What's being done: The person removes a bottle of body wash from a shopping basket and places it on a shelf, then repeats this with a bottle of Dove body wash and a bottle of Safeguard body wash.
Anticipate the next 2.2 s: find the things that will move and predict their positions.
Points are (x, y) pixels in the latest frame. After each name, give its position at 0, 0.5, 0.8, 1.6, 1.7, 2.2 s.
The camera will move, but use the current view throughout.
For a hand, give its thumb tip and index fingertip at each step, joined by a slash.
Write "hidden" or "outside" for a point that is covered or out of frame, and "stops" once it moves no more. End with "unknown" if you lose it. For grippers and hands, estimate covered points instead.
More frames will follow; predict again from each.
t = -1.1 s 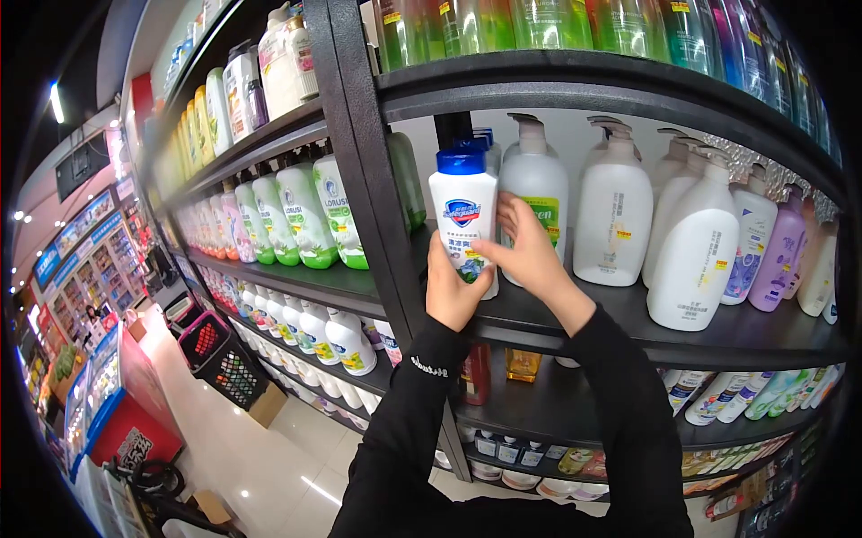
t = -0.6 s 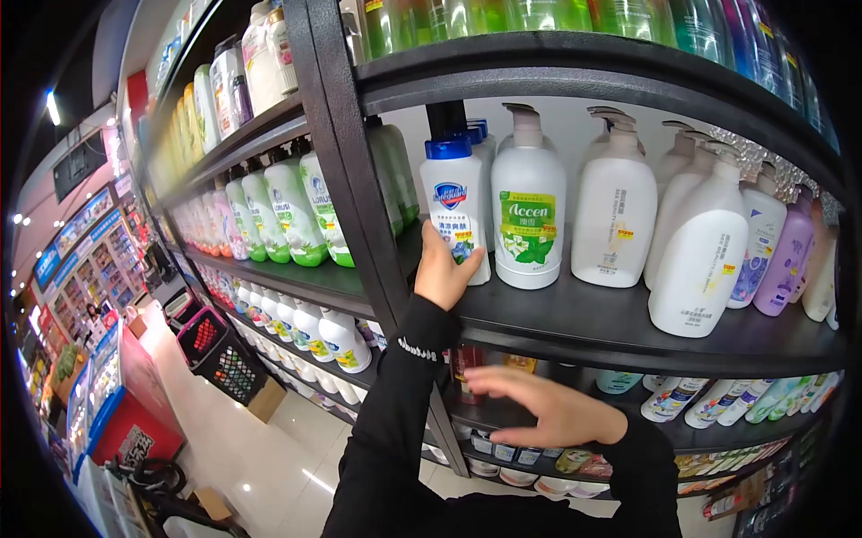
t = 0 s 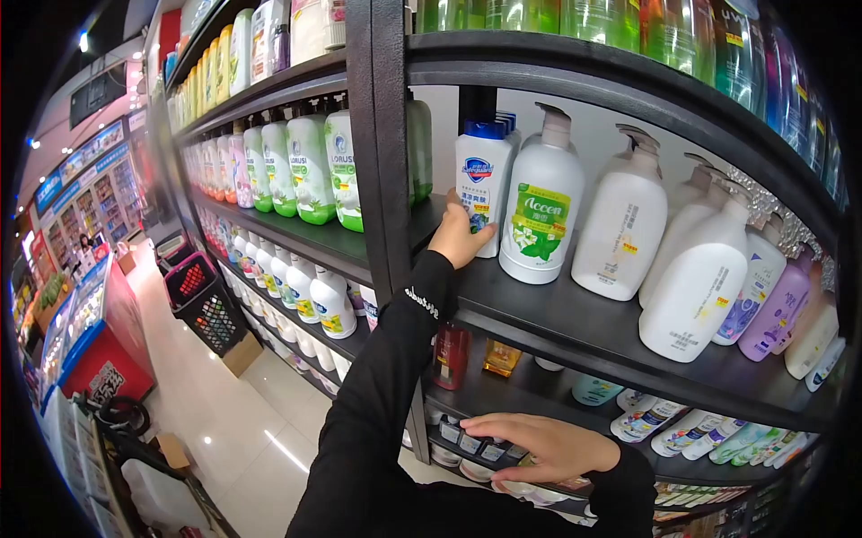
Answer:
right hand: (496, 482)/(469, 431) (484, 487)/(457, 442) (482, 487)/(453, 444) (482, 483)/(452, 444) (483, 482)/(452, 443) (470, 475)/(441, 441)

